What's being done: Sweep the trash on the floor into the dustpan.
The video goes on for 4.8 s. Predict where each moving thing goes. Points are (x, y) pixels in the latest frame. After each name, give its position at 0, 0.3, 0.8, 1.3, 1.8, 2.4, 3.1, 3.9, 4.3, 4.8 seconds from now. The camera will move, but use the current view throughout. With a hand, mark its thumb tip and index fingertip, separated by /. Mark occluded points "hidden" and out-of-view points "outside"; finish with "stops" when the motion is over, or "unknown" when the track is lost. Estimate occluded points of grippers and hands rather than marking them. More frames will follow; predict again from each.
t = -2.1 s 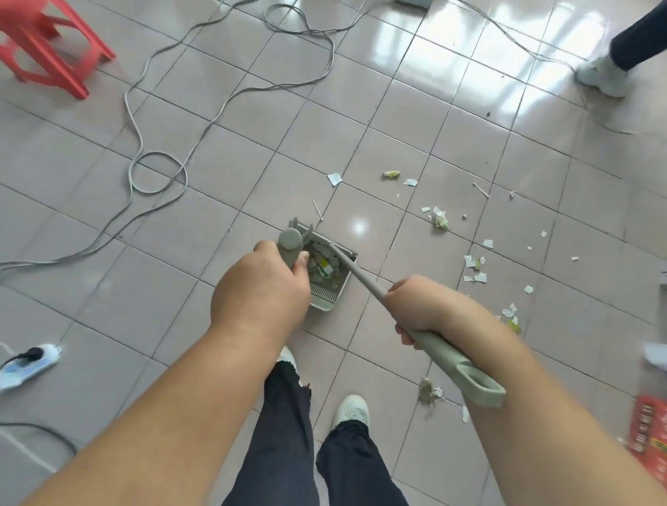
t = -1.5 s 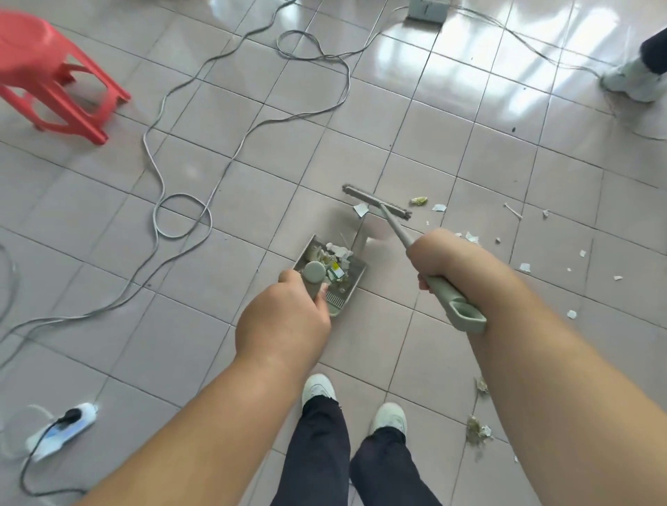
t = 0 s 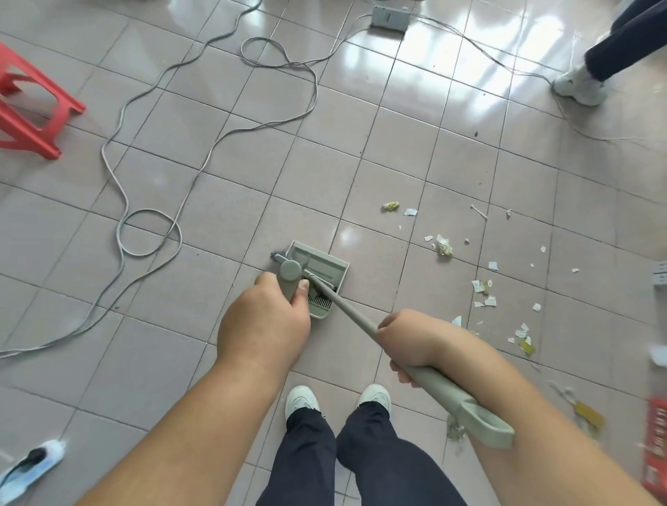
green long-handled dustpan: (313, 278) (363, 240) (443, 191) (436, 157) (421, 142) (439, 138) (489, 195) (506, 172) (525, 160) (594, 139)
green broom: (365, 324) (398, 277) (490, 212) (467, 194) (469, 193) (455, 211) (508, 243) (514, 234) (524, 217) (626, 176)
left hand: (300, 273)/(279, 289) (355, 222)/(328, 233) (434, 160)/(407, 169) (423, 134)/(399, 142) (409, 128)/(384, 135) (445, 133)/(419, 139) (491, 170)/(466, 171) (513, 145)/(487, 149) (532, 134)/(505, 138) (597, 111)/(571, 118)
right hand: (390, 334)/(378, 344) (415, 283)/(405, 300) (514, 218)/(498, 235) (476, 207)/(467, 214) (485, 206)/(470, 215) (467, 226)/(452, 236) (514, 254)/(503, 261) (519, 245)/(510, 249) (527, 228)/(522, 230) (632, 188)/(625, 191)

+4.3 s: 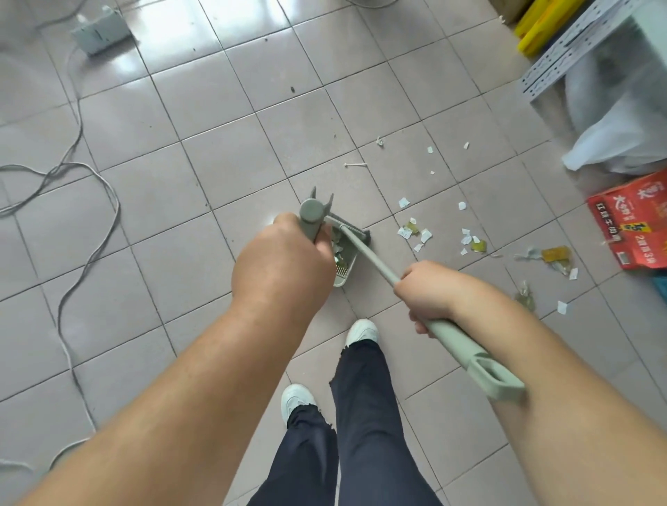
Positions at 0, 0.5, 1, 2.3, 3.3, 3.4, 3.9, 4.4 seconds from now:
green long-handled dustpan: (340, 250) (389, 144) (411, 98) (372, 196) (425, 221) (423, 228) (437, 222) (432, 220)
green broom: (390, 275) (449, 132) (447, 152) (420, 214) (482, 235) (466, 251) (484, 273) (439, 294)
left hand: (321, 218)/(298, 238) (367, 112)/(349, 137) (390, 79)/(370, 104) (344, 177)/(320, 202) (409, 196)/(374, 208) (409, 200)/(375, 211) (413, 197)/(380, 207) (413, 197)/(380, 206)
right hand: (402, 289)/(400, 295) (464, 142)/(460, 152) (465, 160)/(455, 171) (434, 232)/(424, 237) (484, 257)/(478, 260) (470, 269)/(465, 272) (496, 292)/(481, 292) (454, 307)/(439, 312)

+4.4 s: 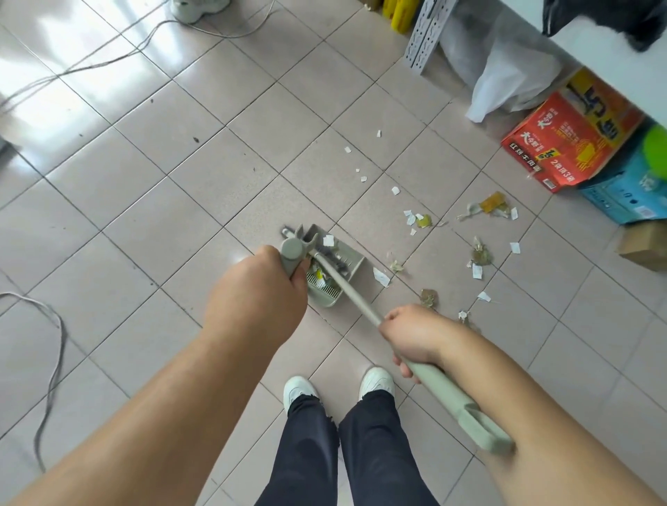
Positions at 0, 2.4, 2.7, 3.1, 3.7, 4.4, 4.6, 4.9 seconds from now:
green long-handled dustpan: (328, 267) (364, 90) (358, 91) (356, 95) (356, 112) (362, 146) (352, 186) (313, 258)
green broom: (373, 317) (430, 154) (416, 121) (402, 157) (382, 158) (423, 214) (426, 234) (400, 253)
left hand: (302, 254)/(275, 273) (340, 80)/(324, 102) (339, 81)/(320, 102) (340, 81)/(320, 104) (339, 92)/(320, 113) (333, 127)/(317, 157) (317, 170)/(302, 202) (277, 235)/(263, 272)
right hand: (388, 327)/(379, 333) (444, 165)/(433, 178) (428, 130)/(420, 139) (415, 160)/(409, 175) (387, 160)/(388, 173) (435, 217)/(427, 229) (438, 236)/(432, 250) (414, 258)/(411, 269)

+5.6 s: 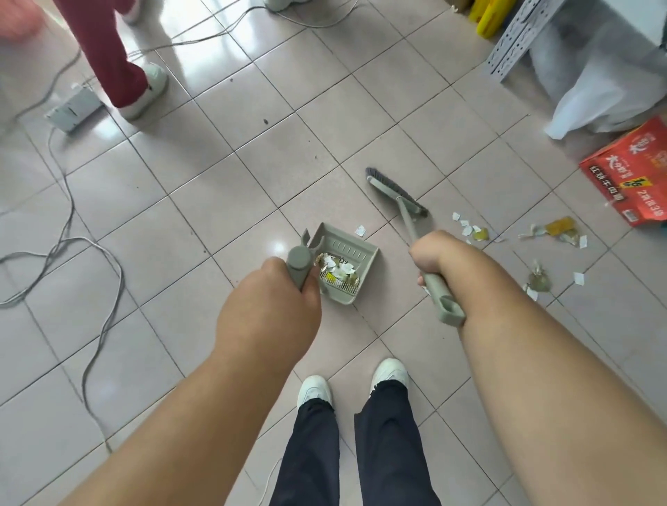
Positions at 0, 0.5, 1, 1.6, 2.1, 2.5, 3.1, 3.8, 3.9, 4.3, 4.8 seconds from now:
green long-handled dustpan: (339, 265) (325, 260) (331, 271) (328, 281) (334, 278) (388, 289) (470, 343) (478, 342) (474, 343) (468, 375) (459, 494)
green broom: (414, 238) (434, 267) (389, 299) (399, 276) (421, 327) (466, 320) (504, 380) (500, 369) (484, 385) (529, 401) (520, 459)
long white paper scrap: (427, 283) (427, 283) (427, 283) (427, 283) (427, 283) (427, 283) (426, 284) (403, 293) (402, 294) (398, 297) (386, 337)
brown crumpled scrap: hidden hidden hidden hidden hidden hidden hidden hidden (457, 331) (449, 368) (449, 368)
left hand: (312, 259)/(286, 284) (312, 255)/(292, 278) (315, 254)/(296, 279) (311, 275)/(287, 305) (319, 284)/(296, 310) (378, 286)/(350, 310) (447, 329)/(411, 338) (449, 328)/(410, 339) (448, 327)/(411, 338) (449, 352)/(406, 364) (428, 467)/(385, 488)
right hand: (422, 252)/(425, 255) (450, 275)/(442, 287) (405, 309)/(402, 322) (405, 291)/(396, 293) (432, 337)/(429, 353) (477, 336)/(463, 337) (513, 407)/(496, 407) (507, 385)/(489, 383) (492, 394)/(480, 404) (542, 424)/(521, 423) (528, 485)/(515, 481)

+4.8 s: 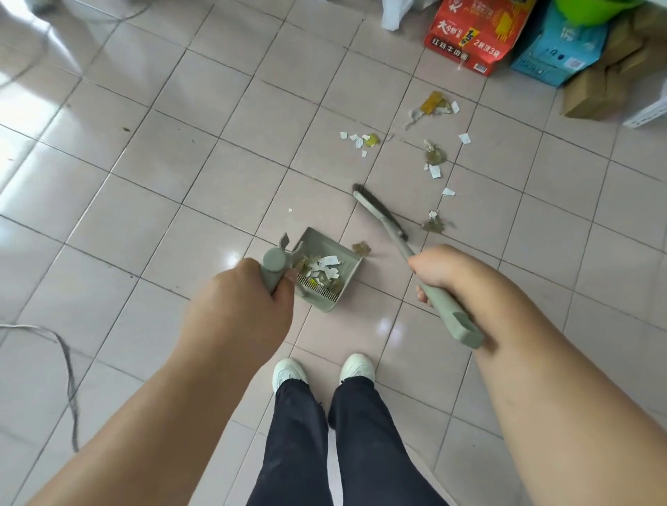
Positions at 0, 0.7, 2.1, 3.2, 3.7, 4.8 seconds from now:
green long-handled dustpan: (321, 270) (318, 272) (316, 333) (423, 200) (465, 163) (426, 170)
green broom: (409, 256) (417, 286) (384, 350) (525, 242) (499, 236) (482, 238)
long white paper scrap: (328, 261) (322, 260) (328, 298) hidden hidden hidden
left hand: (288, 263)/(261, 295) (282, 267)/(252, 301) (294, 321)/(262, 335) (401, 189)/(367, 208) (451, 158)/(422, 168) (417, 168)/(386, 179)
right hand: (418, 268)/(414, 275) (431, 295)/(411, 294) (392, 357)/(386, 372) (533, 257)/(524, 270) (506, 250)/(498, 258) (490, 241)/(482, 257)

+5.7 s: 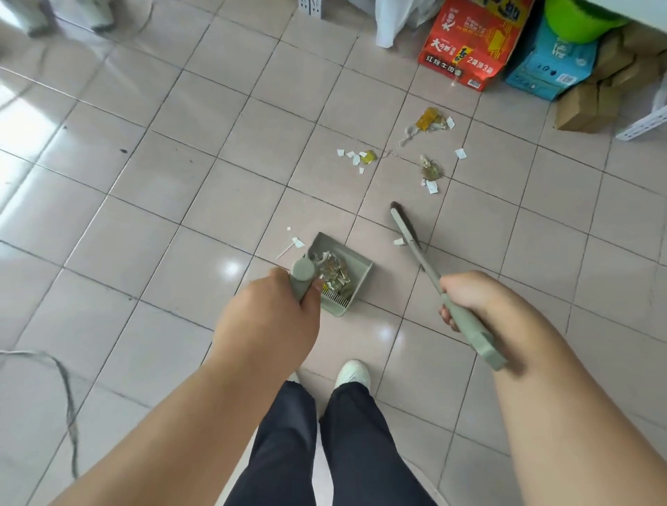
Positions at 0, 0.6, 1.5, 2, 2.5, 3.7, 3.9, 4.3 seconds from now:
green long-handled dustpan: (335, 274) (201, 349) (100, 351) (97, 346) (101, 347) (322, 81) (315, 55) (309, 28)
green broom: (436, 280) (315, 333) (207, 343) (211, 326) (204, 384) (363, 133) (365, 96) (391, 69)
left hand: (314, 270)/(288, 298) (164, 336)/(133, 372) (54, 364)/(34, 392) (56, 363)/(30, 395) (64, 361)/(42, 397) (295, 58)/(273, 84) (293, 30)/(270, 56) (286, 14)/(261, 33)
right hand: (447, 295)/(441, 309) (329, 337)/(323, 353) (220, 349)/(218, 360) (213, 340)/(219, 343) (209, 392)/(215, 404) (374, 134)/(367, 156) (374, 100)/(370, 113) (396, 77)/(390, 93)

